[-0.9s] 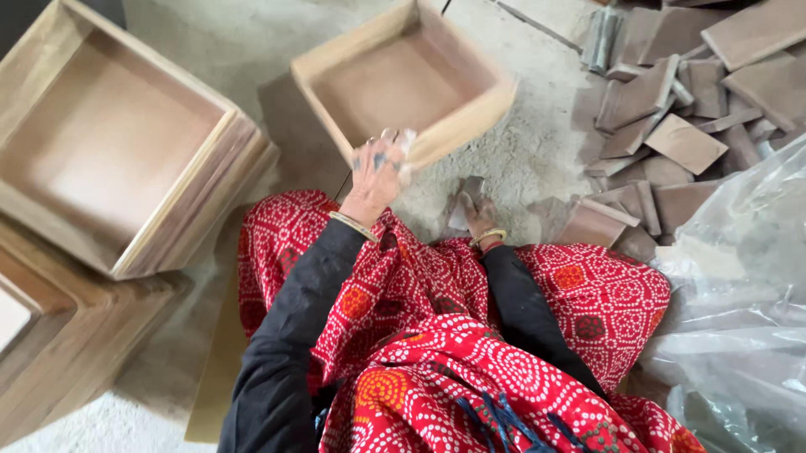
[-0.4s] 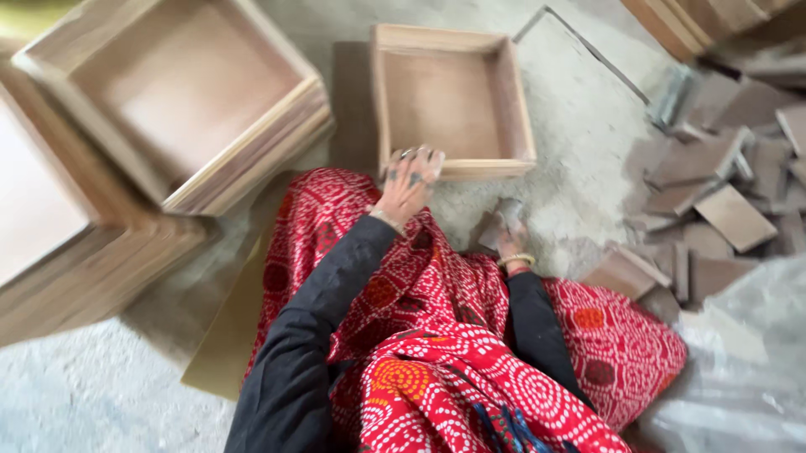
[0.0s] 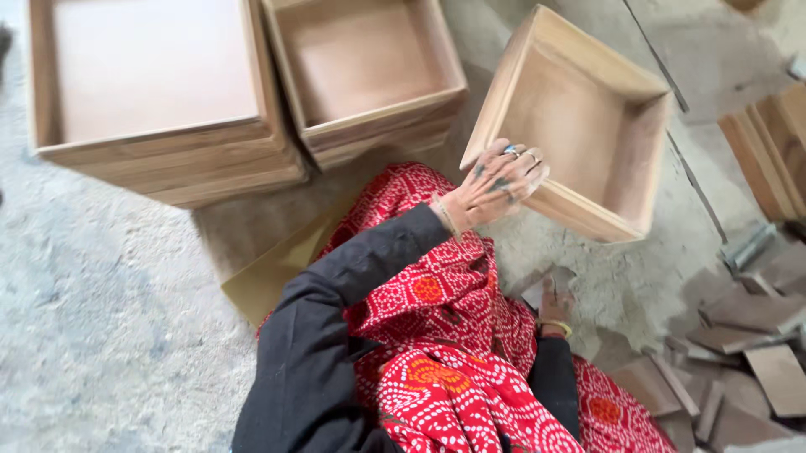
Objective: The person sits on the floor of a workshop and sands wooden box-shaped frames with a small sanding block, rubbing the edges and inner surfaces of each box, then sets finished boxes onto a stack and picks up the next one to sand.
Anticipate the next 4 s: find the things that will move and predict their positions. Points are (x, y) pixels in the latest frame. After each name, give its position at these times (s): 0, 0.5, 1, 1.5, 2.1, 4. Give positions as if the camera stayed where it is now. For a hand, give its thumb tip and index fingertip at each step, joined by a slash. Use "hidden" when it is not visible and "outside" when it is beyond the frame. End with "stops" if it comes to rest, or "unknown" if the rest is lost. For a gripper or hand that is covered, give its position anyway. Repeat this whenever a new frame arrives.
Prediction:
pale wooden box frame: (573, 123) (408, 42) (373, 47) (353, 35) stops
left hand: (530, 183)/(542, 169) (373, 111)/(373, 93) (345, 109)/(348, 90) (339, 110)/(340, 85) (482, 230)/(497, 214) outside
right hand: (542, 270)/(564, 268) (538, 257)/(552, 276) (539, 261)/(551, 270) (536, 262)/(550, 267) (542, 274)/(545, 268) (554, 268)/(549, 279)

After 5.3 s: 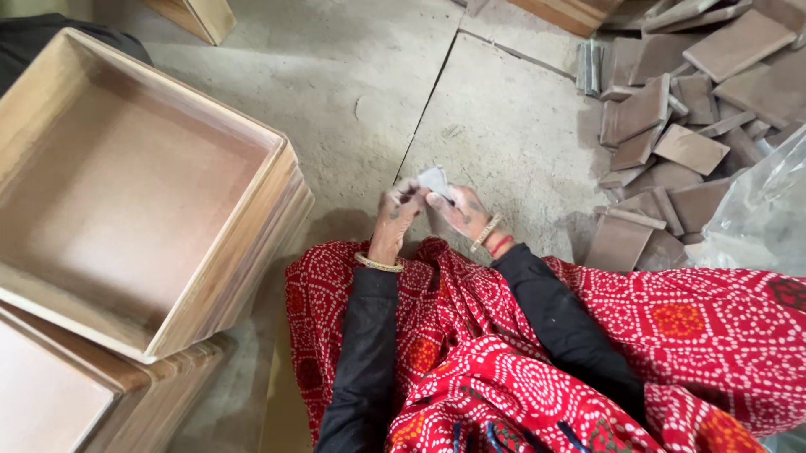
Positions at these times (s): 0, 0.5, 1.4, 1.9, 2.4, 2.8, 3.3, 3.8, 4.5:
small grey sanding block: (432, 184) (379, 132) (418, 143) (422, 147) hidden hidden hidden hidden (431, 130)
left hand: (430, 182)/(430, 183) (367, 113)/(374, 117) (414, 143)/(408, 146) (417, 148)/(414, 150) unknown
right hand: (430, 196)/(428, 201) (431, 126)/(434, 143) (399, 27)/(403, 21) (371, 19)/outside outside outside outside outside (377, 82)/(386, 62)

